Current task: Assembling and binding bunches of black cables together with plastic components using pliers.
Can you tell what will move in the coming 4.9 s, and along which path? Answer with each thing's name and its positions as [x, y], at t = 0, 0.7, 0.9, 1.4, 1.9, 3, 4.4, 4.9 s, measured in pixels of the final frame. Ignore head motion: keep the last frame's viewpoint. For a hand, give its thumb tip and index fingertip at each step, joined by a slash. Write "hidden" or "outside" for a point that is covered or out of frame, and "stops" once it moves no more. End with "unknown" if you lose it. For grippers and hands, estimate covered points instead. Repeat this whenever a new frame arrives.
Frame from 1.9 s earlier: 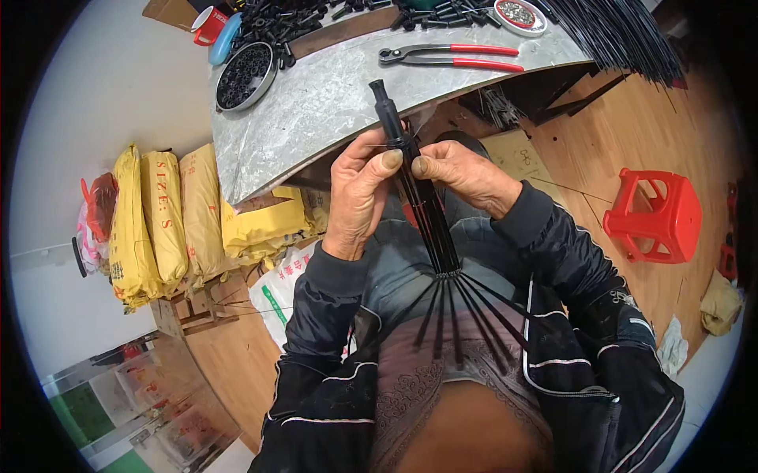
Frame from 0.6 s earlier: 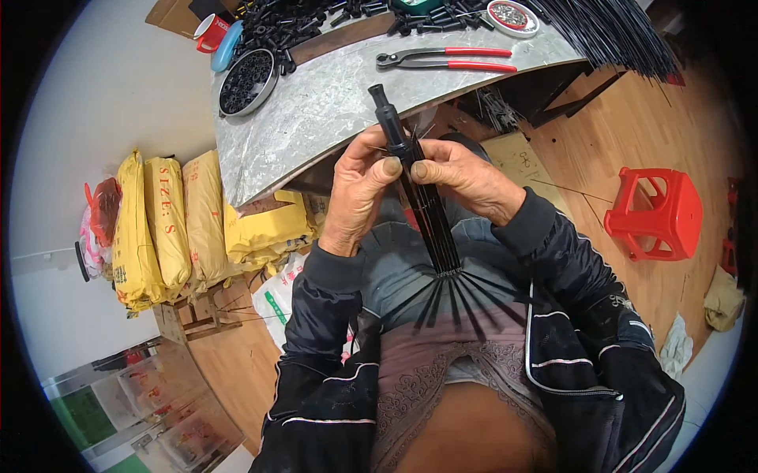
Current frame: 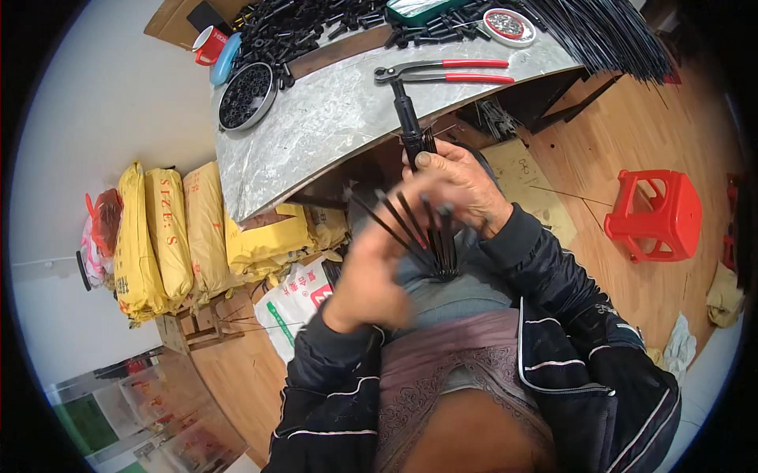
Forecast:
bundle of black rods with a plastic end piece: [429, 195] [397, 185] [403, 187] [397, 191] [397, 193] [393, 195] [390, 197] [386, 201]
left hand: [433, 251]/[428, 180] [389, 144]/[378, 132] [394, 149]/[382, 133] [386, 152]/[372, 136] [379, 155]/[371, 139] [378, 160]/[367, 141] [382, 156]/[375, 141] [375, 160]/[368, 141]
right hand: [420, 159]/[411, 156] [402, 155]/[414, 147] [400, 165]/[420, 173] [391, 174]/[412, 182] [393, 169]/[411, 181] [392, 172]/[416, 183] [383, 168]/[383, 178] [380, 180]/[388, 177]

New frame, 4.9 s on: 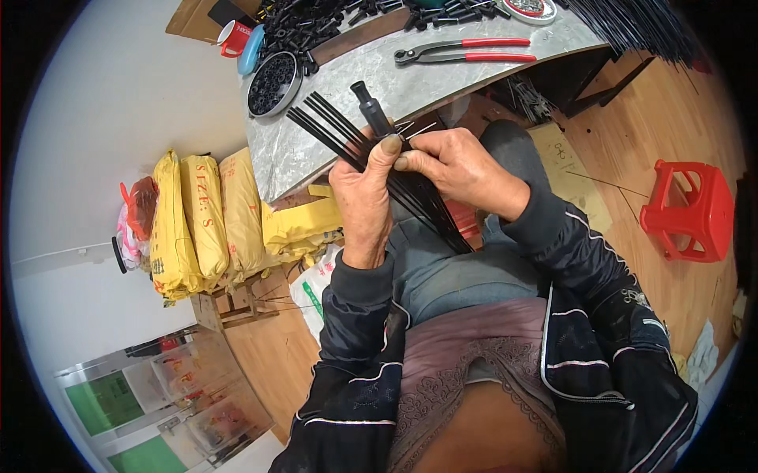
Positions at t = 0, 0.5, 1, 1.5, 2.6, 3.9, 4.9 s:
red-handled pliers: [463, 51] [463, 51] [463, 51] [463, 51] [463, 51] [461, 49] [476, 167]
left hand: [393, 141]/[386, 123] [388, 142]/[382, 122] [381, 144]/[386, 124] [379, 147]/[401, 132] [359, 127]/[393, 126] [383, 141]/[418, 134] [380, 128]/[409, 131]
right hand: [401, 161]/[410, 159] [399, 159]/[428, 169] [400, 156]/[423, 168] [399, 167]/[425, 167] [398, 144]/[403, 110] [458, 58]/[470, 46] [495, 184]/[494, 173]

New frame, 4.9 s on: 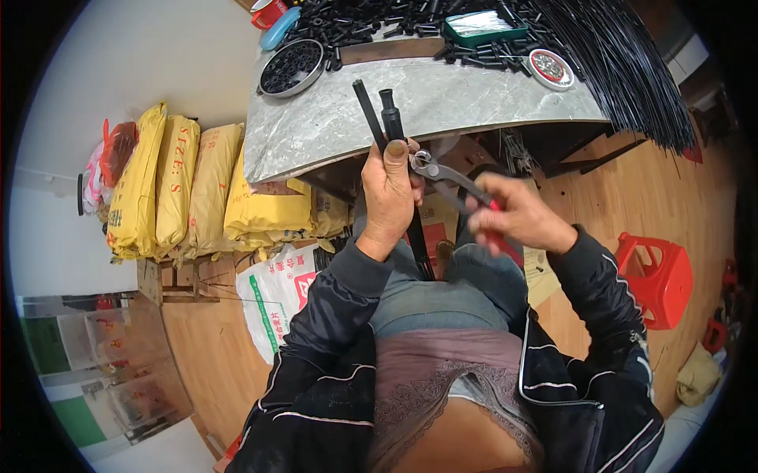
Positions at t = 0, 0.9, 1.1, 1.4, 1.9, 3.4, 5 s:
red-handled pliers: [469, 199] [477, 231] [476, 209] [480, 237] [478, 228] [499, 145] [482, 192]
left hand: [395, 140]/[415, 151] [384, 155]/[417, 168] [380, 157]/[414, 170] [381, 158]/[419, 171] [381, 154]/[423, 172] [395, 145]/[425, 166] [414, 138]/[419, 159]
right hand: [481, 218]/[482, 208] [490, 255]/[487, 253] [493, 245]/[487, 224] [498, 259]/[487, 262] [483, 236]/[472, 249] [530, 143]/[522, 123] [504, 209]/[501, 189]

